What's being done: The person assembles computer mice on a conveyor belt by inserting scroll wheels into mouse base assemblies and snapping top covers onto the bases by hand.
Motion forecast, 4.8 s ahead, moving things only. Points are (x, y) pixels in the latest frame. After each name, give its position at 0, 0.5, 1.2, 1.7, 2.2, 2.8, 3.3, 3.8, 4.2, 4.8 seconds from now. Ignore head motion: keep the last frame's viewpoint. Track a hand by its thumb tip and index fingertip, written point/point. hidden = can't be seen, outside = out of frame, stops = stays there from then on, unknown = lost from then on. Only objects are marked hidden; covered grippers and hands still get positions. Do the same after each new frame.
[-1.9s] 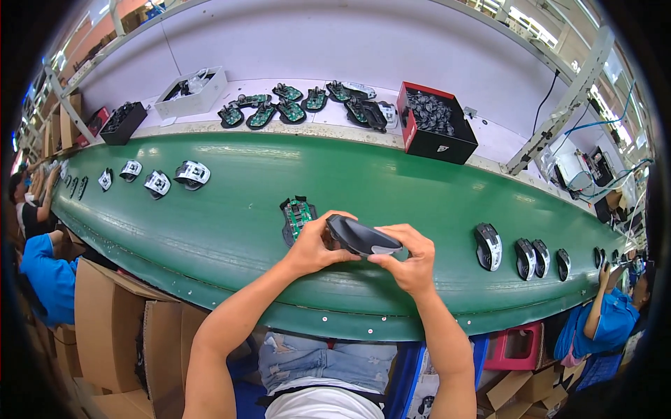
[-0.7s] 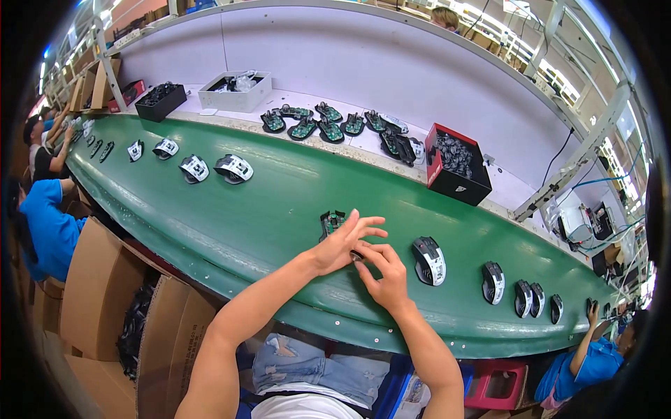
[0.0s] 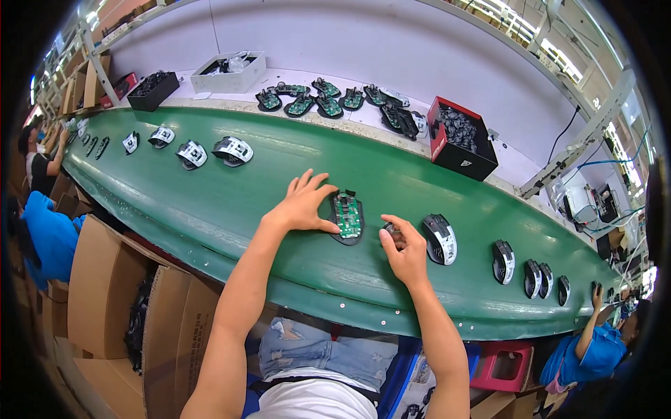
mouse base with green circuit board: (347, 217) (372, 248) (370, 255) (374, 254) (378, 255) (386, 254) (381, 263) stops
black and silver mouse top cover: (233, 151) (233, 151) (233, 151) (233, 151) (233, 151) (233, 151) (246, 154) (314, 146) (339, 171) (365, 154)
left hand: (338, 234)/(336, 189) (361, 262)/(375, 217) (366, 268)/(383, 224) (368, 270)/(387, 228) (371, 271)/(390, 230) (374, 271)/(383, 225) (281, 166)/(261, 148) (324, 172)/(308, 141) (358, 185)/(347, 167) (333, 173)/(328, 154)
right hand: (385, 231)/(385, 217) (382, 235)/(391, 217) (390, 241)/(393, 228) (394, 246)/(399, 235) (395, 248)/(396, 234) (395, 240)/(395, 225) (401, 236)/(403, 222) (406, 224)/(410, 213) (389, 195)/(378, 168) (384, 174)/(390, 136)

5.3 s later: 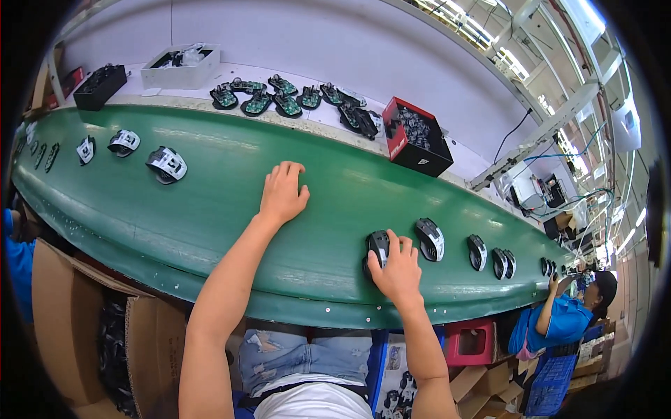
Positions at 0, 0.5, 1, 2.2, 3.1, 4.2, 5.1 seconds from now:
mouse base with green circuit board: (375, 264) (374, 267) (372, 270) (359, 218) (342, 218) (356, 209) (360, 215)
black and silver mouse top cover: (379, 251) (372, 247) (382, 258) (351, 214) (332, 216) (350, 203) (355, 209)
left hand: (303, 188)/(300, 171) (308, 192)/(306, 177) (342, 218)/(336, 209) (341, 234)/(343, 210) (297, 176)/(322, 204) (333, 206)/(326, 186) (330, 205)/(323, 189)
right hand: (372, 256)/(391, 232) (374, 252)/(379, 232) (383, 249)/(397, 226) (347, 224)/(346, 201) (305, 250)/(327, 256) (344, 210)/(334, 207) (340, 213)/(337, 207)

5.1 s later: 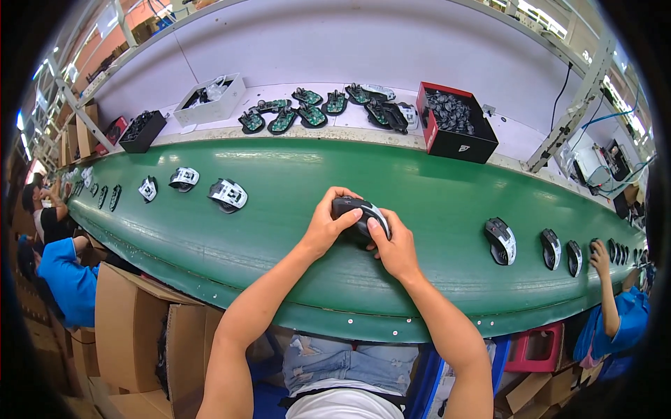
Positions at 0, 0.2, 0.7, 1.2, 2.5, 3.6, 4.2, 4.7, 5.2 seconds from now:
mouse base with green circuit board: (359, 225) (358, 225) (388, 216) (427, 230) stops
black and silver mouse top cover: (361, 218) (360, 217) (391, 211) (430, 222) stops
left hand: (358, 212)/(353, 196) (359, 212)/(354, 196) (356, 202)/(348, 190) (355, 209)/(345, 249) (368, 224)/(356, 269) (367, 224)/(363, 271) (366, 225)/(363, 272) (365, 225)/(365, 271) (365, 228)/(371, 266)
right hand: (370, 220)/(373, 213) (369, 221)/(374, 213) (395, 221)/(410, 204) (374, 231)/(378, 221) (368, 243)/(365, 222) stops

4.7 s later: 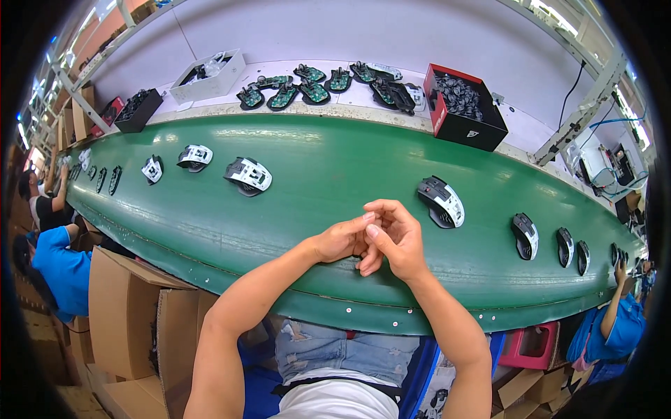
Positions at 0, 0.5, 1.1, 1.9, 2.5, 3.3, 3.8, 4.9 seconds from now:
black and silver mouse top cover: (441, 202) (441, 202) (441, 202) (437, 195) (506, 223) stops
black and silver mouse top cover: (248, 176) (248, 176) (248, 176) (248, 176) (293, 197) (357, 226) (378, 193) (386, 210)
black and silver mouse top cover: (194, 157) (194, 157) (194, 157) (194, 157) (194, 157) (194, 157) (230, 161) (351, 202)
left hand: (368, 207)/(366, 257) (368, 210)/(373, 252) (366, 209)/(378, 248) (315, 158)/(315, 159) (316, 167)/(308, 158) (334, 163)/(322, 148) (250, 168)/(238, 152) (192, 164)/(159, 158)
right hand: (369, 228)/(367, 207) (369, 227)/(367, 206) (368, 227)/(367, 205) (432, 196)/(438, 180) (373, 221)/(377, 193) (367, 233)/(369, 202) (375, 204)/(387, 175) (384, 197)/(398, 177)

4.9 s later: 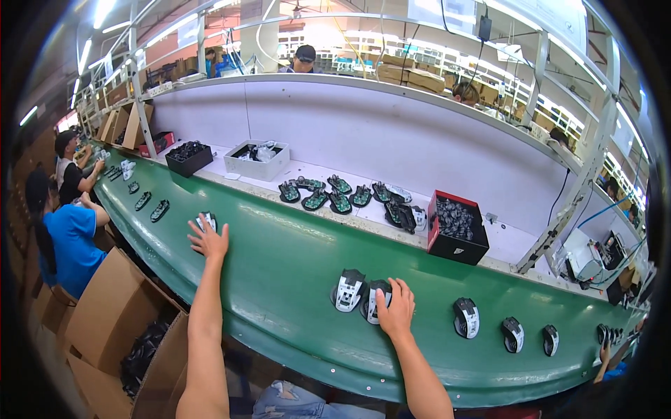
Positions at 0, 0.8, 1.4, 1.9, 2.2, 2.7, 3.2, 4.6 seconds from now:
black and silver mouse top cover: (377, 301) (380, 301) (388, 298) (388, 297) (398, 295) (400, 296) (403, 298) (393, 301)
black and silver mouse top cover: (348, 290) (348, 290) (348, 290) (364, 294) (363, 295) (363, 296) (367, 298) (368, 297)
black and silver mouse top cover: (207, 223) (229, 220) (323, 265) (336, 270) (335, 270) (337, 272) (340, 274) (343, 274)
left hand: (230, 228)/(206, 211) (238, 224)/(221, 206) (326, 261)/(322, 252) (364, 308)/(367, 277) (363, 304)/(369, 281) (366, 305)/(372, 282) (368, 305)/(373, 283) (368, 307)/(368, 280)
right hand: (379, 294)/(393, 280) (380, 295)/(393, 282) (388, 292)/(400, 280) (377, 301)/(389, 282) (369, 307)/(374, 289) (369, 308)/(376, 289) (371, 309)/(379, 289) (387, 302)/(392, 290)

